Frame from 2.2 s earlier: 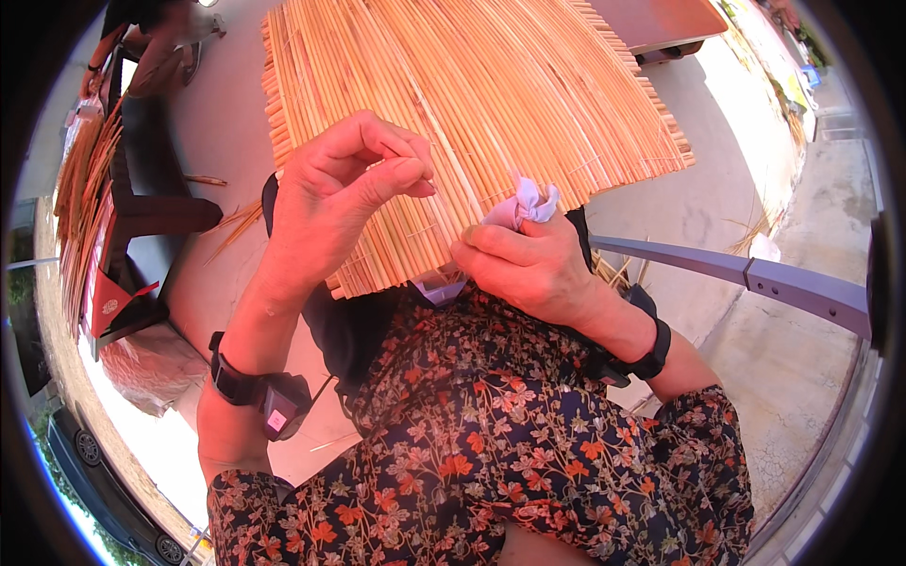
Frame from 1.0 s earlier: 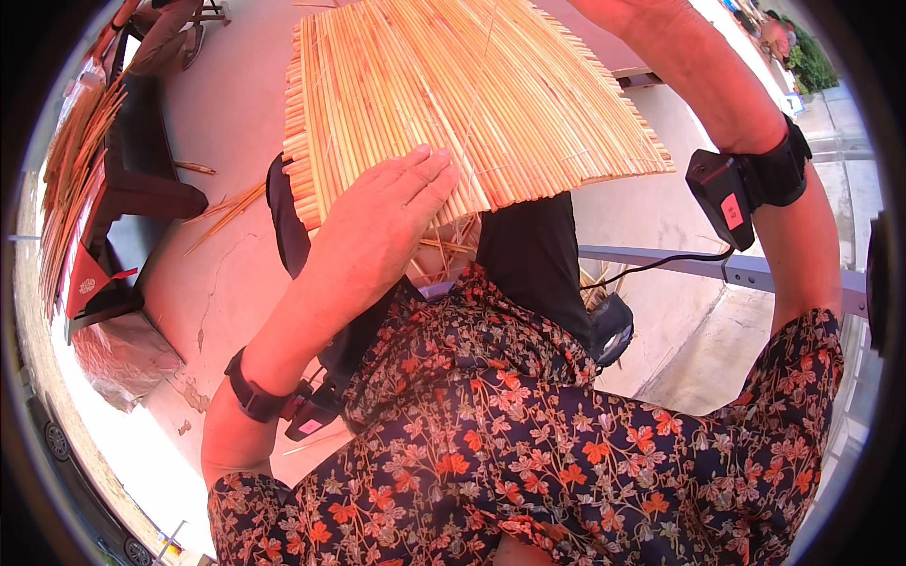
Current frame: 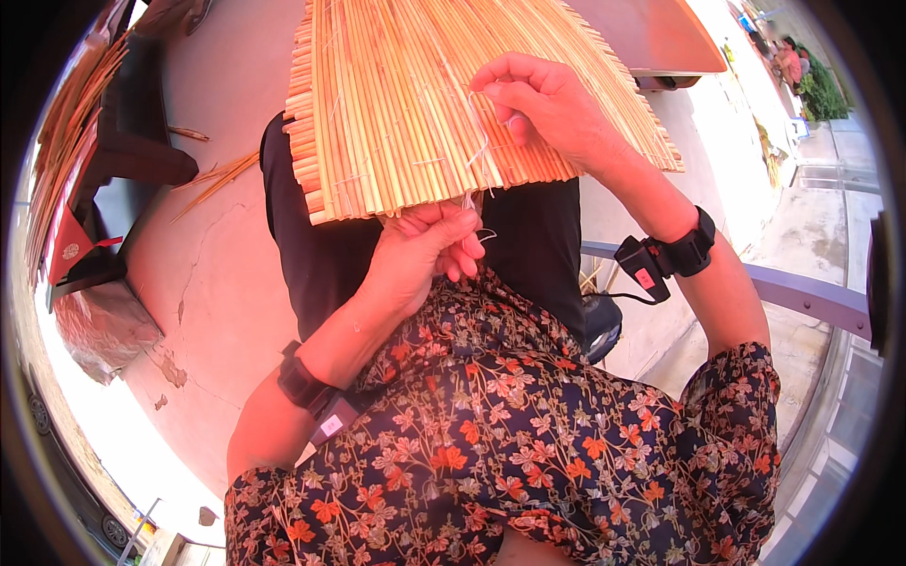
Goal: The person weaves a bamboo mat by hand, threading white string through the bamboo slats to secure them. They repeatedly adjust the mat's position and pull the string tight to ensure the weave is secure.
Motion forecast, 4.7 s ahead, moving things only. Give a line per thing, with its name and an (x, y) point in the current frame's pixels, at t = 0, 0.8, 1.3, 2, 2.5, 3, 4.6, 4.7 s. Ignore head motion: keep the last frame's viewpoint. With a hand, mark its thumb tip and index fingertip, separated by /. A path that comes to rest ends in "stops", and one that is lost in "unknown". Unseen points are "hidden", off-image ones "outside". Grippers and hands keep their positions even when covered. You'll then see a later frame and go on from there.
bamboo slat mat: (446, 99) (446, 99) (455, 82) (449, 77) (445, 73) (462, 86) (497, 91) (497, 91)
white string with needle: (477, 158) (462, 204) (493, 111) (462, 51) (455, 55) (508, 99) (483, 99) (482, 98)
left hand: (467, 215)/(475, 229) (273, 380)/(270, 378) (432, 193)/(475, 137) (424, 222)/(465, 140) (416, 204)/(464, 139) (422, 208)/(460, 147) (448, 251)/(453, 262) (444, 251)/(448, 262)
right hand: (493, 90)/(475, 93) (500, 80)/(480, 78) outside (515, 131)/(482, 105) (497, 151)/(491, 135) outside (520, 217)/(526, 211) (522, 214)/(528, 207)

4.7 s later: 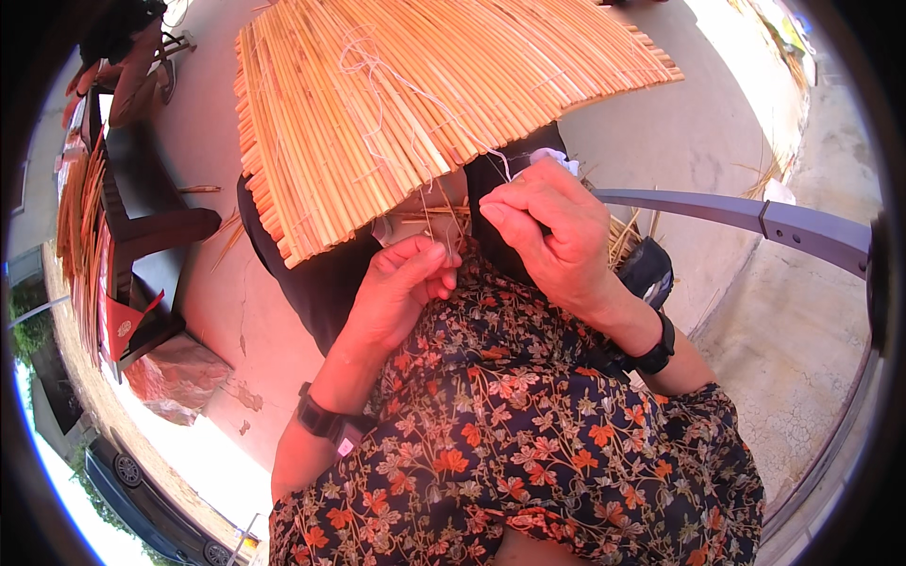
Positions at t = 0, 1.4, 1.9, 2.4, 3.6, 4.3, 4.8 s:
bamboo slat mat: (418, 85) (396, 67) (388, 80) (385, 93) (376, 96) stops
white string with needle: (418, 92) (363, 76) (380, 92) (385, 100) (375, 97) (360, 94) (363, 95)
left hand: (436, 254)/(445, 262) (394, 212)/(406, 149) (388, 216)/(400, 149) (380, 206)/(413, 149) (393, 222)/(409, 149) stops
right hand: (489, 206)/(492, 198) (396, 85)/(403, 110) (469, 98)/(450, 97) (474, 163)/(480, 159) (474, 165)/(451, 162) (449, 153)/(450, 146) (447, 150)/(446, 150)

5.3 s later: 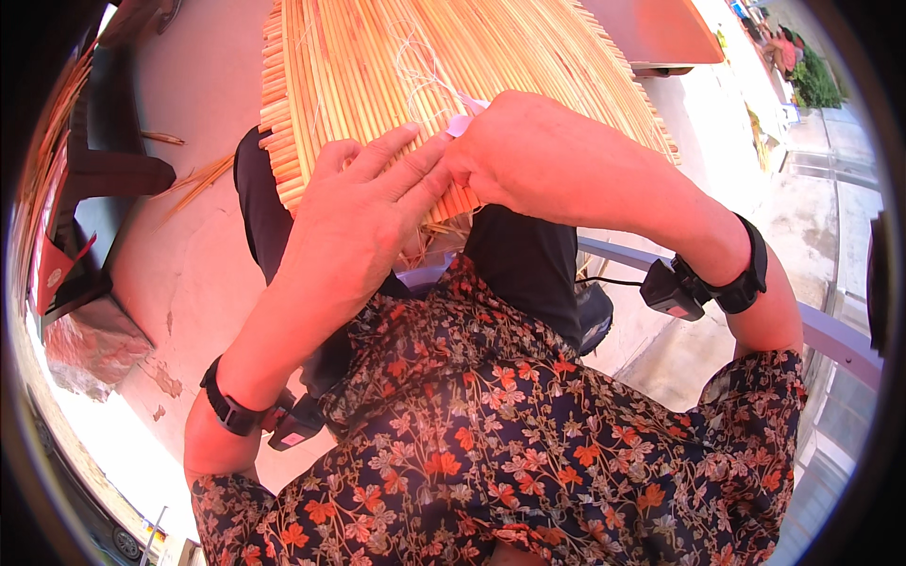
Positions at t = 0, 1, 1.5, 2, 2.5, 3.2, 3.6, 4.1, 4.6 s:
bamboo slat mat: (439, 78) hidden hidden hidden hidden outside outside outside outside
white string with needle: (425, 78) hidden outside outside outside (410, 158) (453, 169) (499, 115) (583, 26)

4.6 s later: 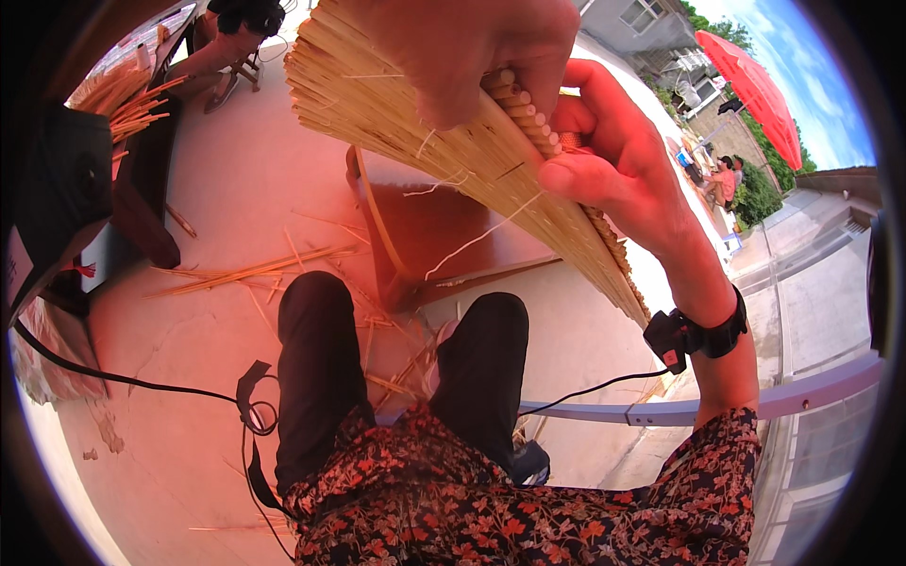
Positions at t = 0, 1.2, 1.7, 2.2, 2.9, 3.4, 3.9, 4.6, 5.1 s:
bamboo slat mat: (467, 156) (459, 90) (456, 102) (494, 271) (480, 282) (482, 285) (488, 282) (490, 270) (493, 265)
white string with needle: (484, 235) (451, 80) (450, 103) (463, 280) (458, 292) (481, 296) (489, 296) (485, 286) (486, 278)
left hand: (482, 122)/(513, 114) (440, 40)/(462, 50) (415, 63)/(473, 79) (385, 294)/(449, 278) (412, 349)/(447, 323) (433, 361)/(463, 334) (435, 361)/(470, 325) (440, 353)/(473, 320) (438, 344)/(473, 311)
right hand: (530, 167)/(520, 78) (576, 54)/(558, 31) (570, 70)/(560, 51) (432, 348)/(417, 325) (505, 387)/(506, 376) (462, 368)/(456, 365) (467, 361)/(460, 359) (452, 364)/(449, 362) (459, 372)/(460, 362)

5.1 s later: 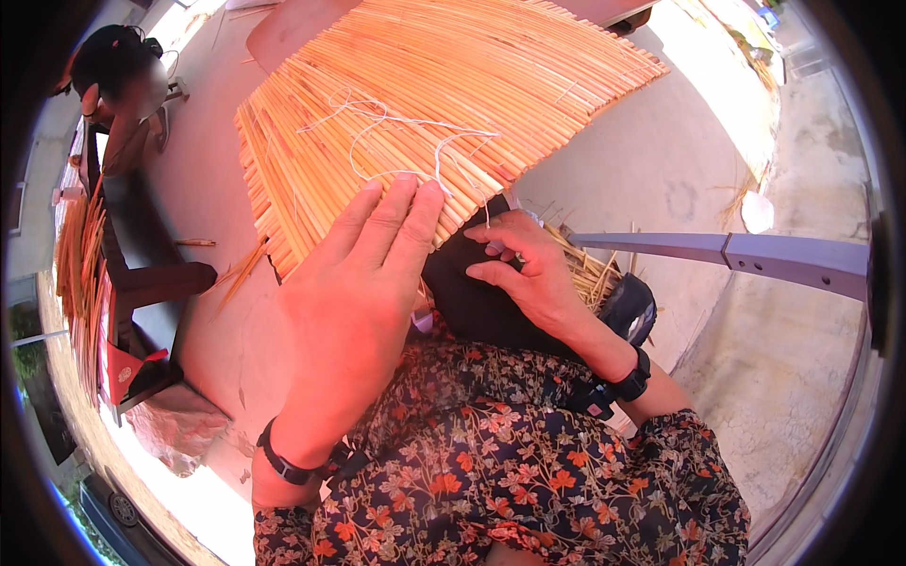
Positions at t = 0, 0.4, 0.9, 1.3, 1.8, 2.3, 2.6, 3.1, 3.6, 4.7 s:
bamboo slat mat: (425, 106) (423, 102) (426, 99) (411, 84) (402, 90) (402, 121) (404, 148) (411, 150) (391, 141) (433, 77)
white string with needle: (425, 130) (426, 121) (438, 151) (463, 225) (443, 256) (502, 211) (502, 251) (498, 258) (494, 262) (456, 206)
left hand: (402, 258)/(426, 188) (406, 244)/(430, 173) (389, 246)/(426, 178) (351, 233)/(393, 161) (343, 244)/(387, 169) (389, 260)/(414, 201) (407, 274)/(432, 218) (413, 271)/(433, 210) (427, 269)/(458, 218) (331, 220)/(390, 139)
right hand: (476, 259)/(473, 245) (449, 230)/(447, 223) (575, 189)/(569, 192) (552, 264)/(554, 269) (516, 233)/(514, 243) (575, 179)/(574, 186) (572, 205)/(574, 214) (554, 225)/(557, 233) (559, 229)/(560, 234) (574, 217)/(573, 223)

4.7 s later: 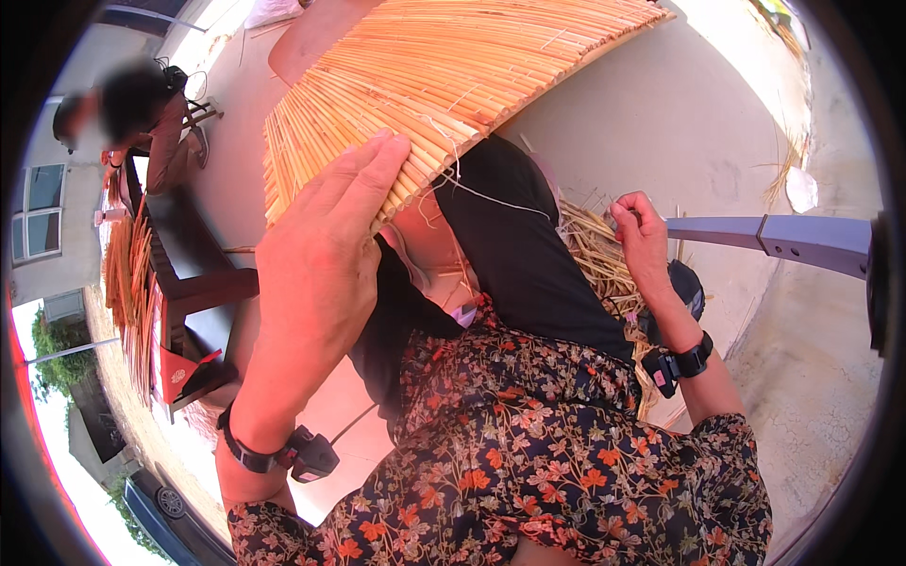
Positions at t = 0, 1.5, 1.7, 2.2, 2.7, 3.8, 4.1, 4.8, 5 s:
bamboo slat mat: (432, 78) outside outside outside outside (439, 134) (432, 140) (437, 160) (424, 158)
white string with needle: (488, 198) outside outside outside outside (498, 234) (499, 236) (503, 255) (495, 245)
left hand: (355, 224)/(398, 144) (141, 123)/(176, 28) (142, 122)/(176, 26) (146, 118)/(170, 28) (142, 128)/(177, 35) (393, 300)/(407, 218) (384, 306)/(401, 222) (394, 321)/(405, 247) (384, 315)/(402, 240)
right hand: (609, 201)/(609, 208) (203, 22)/(191, 30) (205, 23)/(191, 26) (209, 21)/(191, 15) (207, 20)/(189, 21) (471, 258)/(467, 256) (483, 257)/(479, 263) (472, 255)/(465, 258) (476, 260)/(465, 263)

